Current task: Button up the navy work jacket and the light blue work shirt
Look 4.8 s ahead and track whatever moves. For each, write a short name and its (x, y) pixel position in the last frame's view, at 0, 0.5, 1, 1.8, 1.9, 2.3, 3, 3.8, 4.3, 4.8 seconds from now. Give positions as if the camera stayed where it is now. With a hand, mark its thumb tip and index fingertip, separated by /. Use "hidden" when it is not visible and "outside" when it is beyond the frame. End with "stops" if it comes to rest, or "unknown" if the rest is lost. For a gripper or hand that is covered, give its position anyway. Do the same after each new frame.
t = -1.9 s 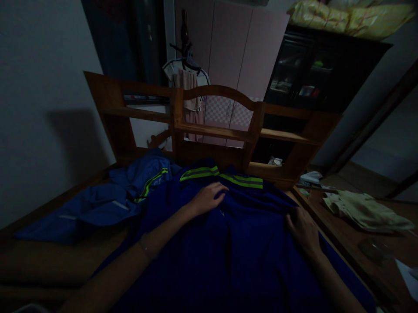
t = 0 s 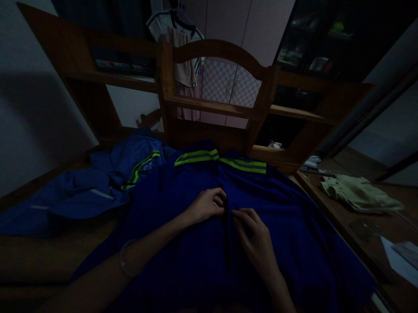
left hand: (228, 213)/(228, 203) (229, 212)/(231, 205) (229, 217)/(235, 209) (233, 220)/(236, 218) (233, 218)/(236, 217) (234, 214)/(236, 214) (233, 214)/(237, 215) (233, 218)/(236, 217) (233, 213)/(237, 213) (232, 217)/(239, 212)
right hand: (240, 220)/(232, 211) (238, 219)/(233, 215) (236, 221)/(235, 221) (238, 221)/(239, 220) (239, 221)/(240, 219) (242, 221)/(238, 214) (242, 222)/(236, 215) (242, 220)/(238, 220) (242, 221)/(237, 214) (245, 223)/(239, 211)

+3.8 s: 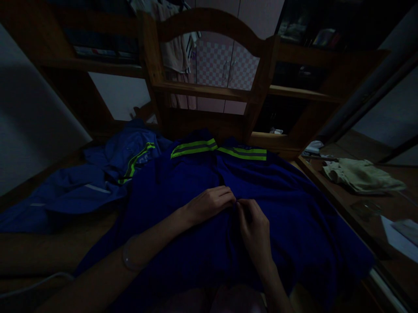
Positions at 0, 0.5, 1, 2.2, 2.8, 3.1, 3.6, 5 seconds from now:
left hand: (233, 205)/(235, 204) (232, 200)/(236, 200) (231, 204)/(238, 199) (217, 192)/(223, 198) (204, 183)/(207, 188) (203, 183)/(206, 188) (208, 271)/(221, 276) (245, 261)/(249, 252)
right hand: (241, 207)/(237, 207) (241, 208)/(236, 201) (244, 209)/(238, 198) (234, 211)/(225, 203) unknown

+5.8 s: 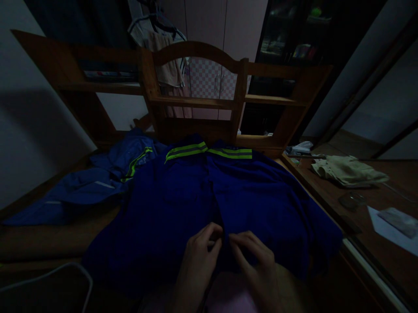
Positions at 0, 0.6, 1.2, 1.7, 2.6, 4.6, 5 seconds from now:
left hand: (221, 237)/(226, 236) (216, 232)/(217, 227) (221, 227)/(217, 228) (216, 223)/(213, 224) (221, 229)/(222, 227) (144, 212)/(136, 192) (129, 166)/(124, 155)
right hand: (235, 246)/(229, 241) (225, 233)/(225, 234) (227, 233)/(225, 233) (226, 234)/(222, 233) (232, 235)/(230, 243) (280, 202)/(285, 205) (294, 158)/(295, 157)

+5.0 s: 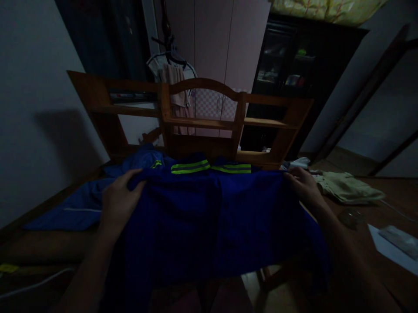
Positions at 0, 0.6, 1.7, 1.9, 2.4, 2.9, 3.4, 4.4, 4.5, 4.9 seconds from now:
navy work jacket: (216, 219) (209, 209) (206, 217) stops
left hand: (147, 177)/(144, 167) (206, 204)/(205, 197) (210, 232)/(216, 223) (201, 236)/(219, 228) (220, 226)/(225, 217) (220, 224)/(220, 224) (218, 233)/(216, 230) (219, 235)/(222, 233) (218, 234)/(222, 231) (225, 231)/(222, 230)
right hand: (287, 173)/(288, 173) (228, 209)/(226, 196) (246, 214)/(247, 215) (256, 206)/(254, 205) (247, 219)/(245, 215) (248, 220)/(248, 220) (231, 238)/(226, 239) (226, 236)/(224, 238) (226, 236)/(226, 237) (227, 235)/(228, 236)

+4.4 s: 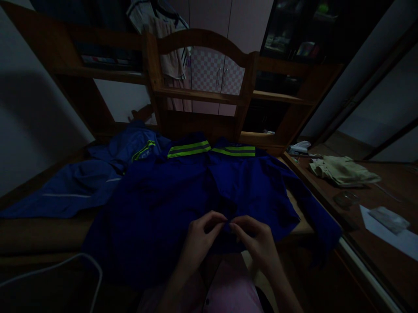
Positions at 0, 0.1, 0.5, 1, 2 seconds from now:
left hand: (224, 222)/(227, 221) (224, 222)/(227, 219) (231, 219)/(227, 218) (224, 216)/(221, 213) (226, 221)/(226, 211)

